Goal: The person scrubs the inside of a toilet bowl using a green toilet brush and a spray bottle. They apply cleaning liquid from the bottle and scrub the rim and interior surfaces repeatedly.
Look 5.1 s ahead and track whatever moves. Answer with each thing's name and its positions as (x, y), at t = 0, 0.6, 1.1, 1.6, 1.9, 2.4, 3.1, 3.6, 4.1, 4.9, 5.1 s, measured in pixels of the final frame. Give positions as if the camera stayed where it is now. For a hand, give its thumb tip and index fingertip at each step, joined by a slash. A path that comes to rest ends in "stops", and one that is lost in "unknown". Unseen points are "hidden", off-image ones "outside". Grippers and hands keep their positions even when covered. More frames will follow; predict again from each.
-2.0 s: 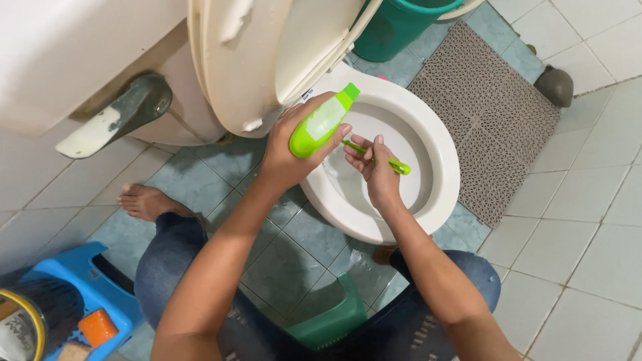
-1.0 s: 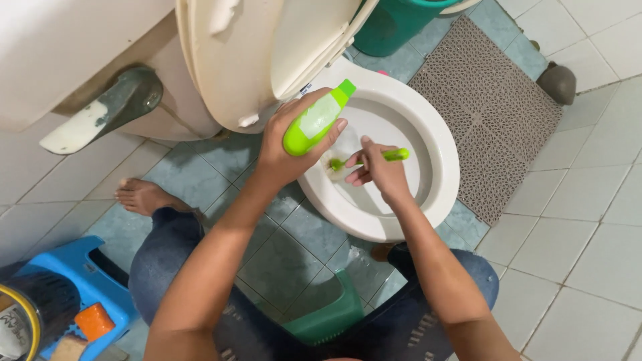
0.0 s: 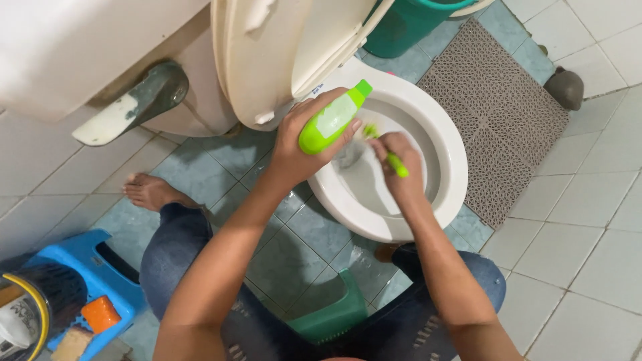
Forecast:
green toilet brush: (386, 153) (375, 157) (409, 137) (387, 149) (390, 148) (389, 152) (383, 157) (368, 163) (394, 146) (389, 151) (378, 152)
right hand: (369, 141)/(377, 148) (357, 149)/(367, 157) (399, 124)/(404, 136) (375, 137)/(378, 143) (377, 136)/(380, 142) (372, 135)/(379, 144) (369, 140)/(370, 150) (353, 150)/(356, 159) (384, 125)/(377, 138) (379, 129)/(370, 139) (367, 135)/(360, 150)

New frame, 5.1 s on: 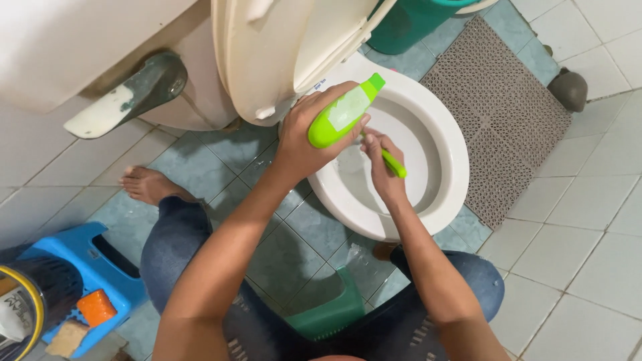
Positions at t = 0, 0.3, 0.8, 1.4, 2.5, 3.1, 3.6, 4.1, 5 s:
green toilet brush: (379, 149) (377, 152) (384, 159) (360, 166) (374, 162) (403, 161) (381, 164) stops
right hand: (369, 133)/(362, 147) (370, 135)/(361, 153) (371, 132)/(358, 151) (348, 149)/(345, 171) (366, 138)/(360, 172) (397, 129)/(393, 167) (376, 137)/(364, 166) (361, 156)/(368, 175) (367, 153)/(367, 171)

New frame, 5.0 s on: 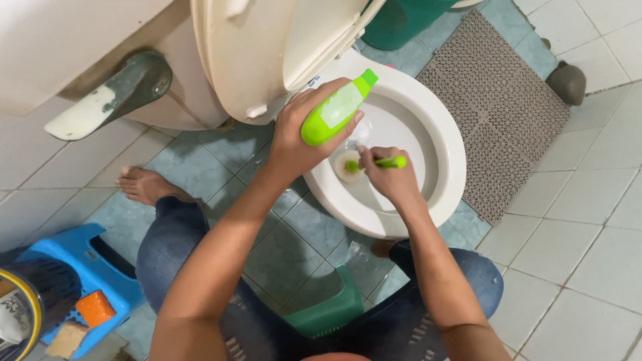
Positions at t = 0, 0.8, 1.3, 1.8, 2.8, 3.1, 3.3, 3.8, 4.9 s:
green toilet brush: (374, 163) (382, 158) (378, 158) (398, 155) (368, 165) (368, 163) (392, 156) (386, 158) (395, 146)
right hand: (363, 150)/(363, 168) (369, 138)/(362, 160) (369, 136)/(360, 159) (383, 131)/(374, 160) (353, 154)/(353, 169) (356, 152)/(354, 167) (379, 130)/(366, 161) (375, 135)/(363, 158) (386, 129)/(380, 144)

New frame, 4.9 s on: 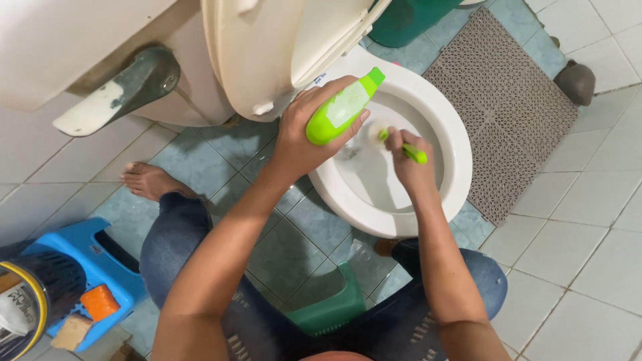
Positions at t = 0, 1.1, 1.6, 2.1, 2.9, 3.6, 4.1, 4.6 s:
green toilet brush: (401, 145) (398, 154) (404, 148) (404, 143) (406, 143) (367, 158) (381, 151) (368, 156)
right hand: (393, 128)/(386, 142) (384, 141)/(382, 154) (392, 133)/(389, 143) (397, 126)/(394, 133) (398, 124)/(398, 127) (346, 146)/(339, 141) (365, 133)/(358, 128) (352, 143)/(346, 141)

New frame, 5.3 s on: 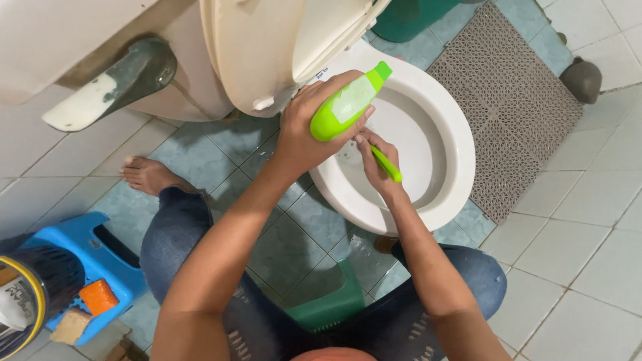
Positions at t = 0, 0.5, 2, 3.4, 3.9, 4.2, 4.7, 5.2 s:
green toilet brush: (372, 149) (381, 152) (376, 151) (401, 135) (407, 140) (425, 134) (410, 144) (396, 153)
right hand: (355, 134)/(350, 136) (369, 124)/(353, 149) (358, 137)/(360, 143) (401, 122)/(397, 139) (422, 120)/(400, 135) (456, 123)/(427, 133) (437, 123)/(401, 138) (418, 116)/(389, 155)

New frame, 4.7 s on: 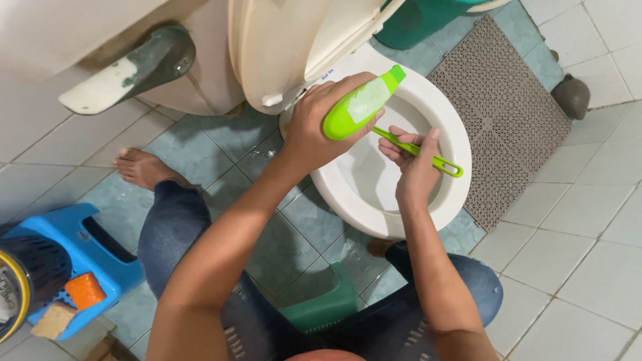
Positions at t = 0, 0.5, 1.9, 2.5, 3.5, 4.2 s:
green cleaner bottle: (361, 103) (362, 104) (361, 104) (363, 104) (373, 115) (359, 115)
green toilet brush: (411, 149) (398, 157) (417, 162) (421, 162) (391, 154) (431, 151)
left hand: (375, 114)/(378, 75) (377, 114)/(379, 77) (380, 116)/(374, 79) (380, 115)/(375, 80) (381, 126)/(387, 83) (373, 123)/(377, 82)
right hand: (439, 130)/(403, 143) (421, 122)/(391, 158) (422, 119)/(402, 168) (421, 124)/(407, 175) (381, 145)/(383, 158) (429, 132)/(425, 150)

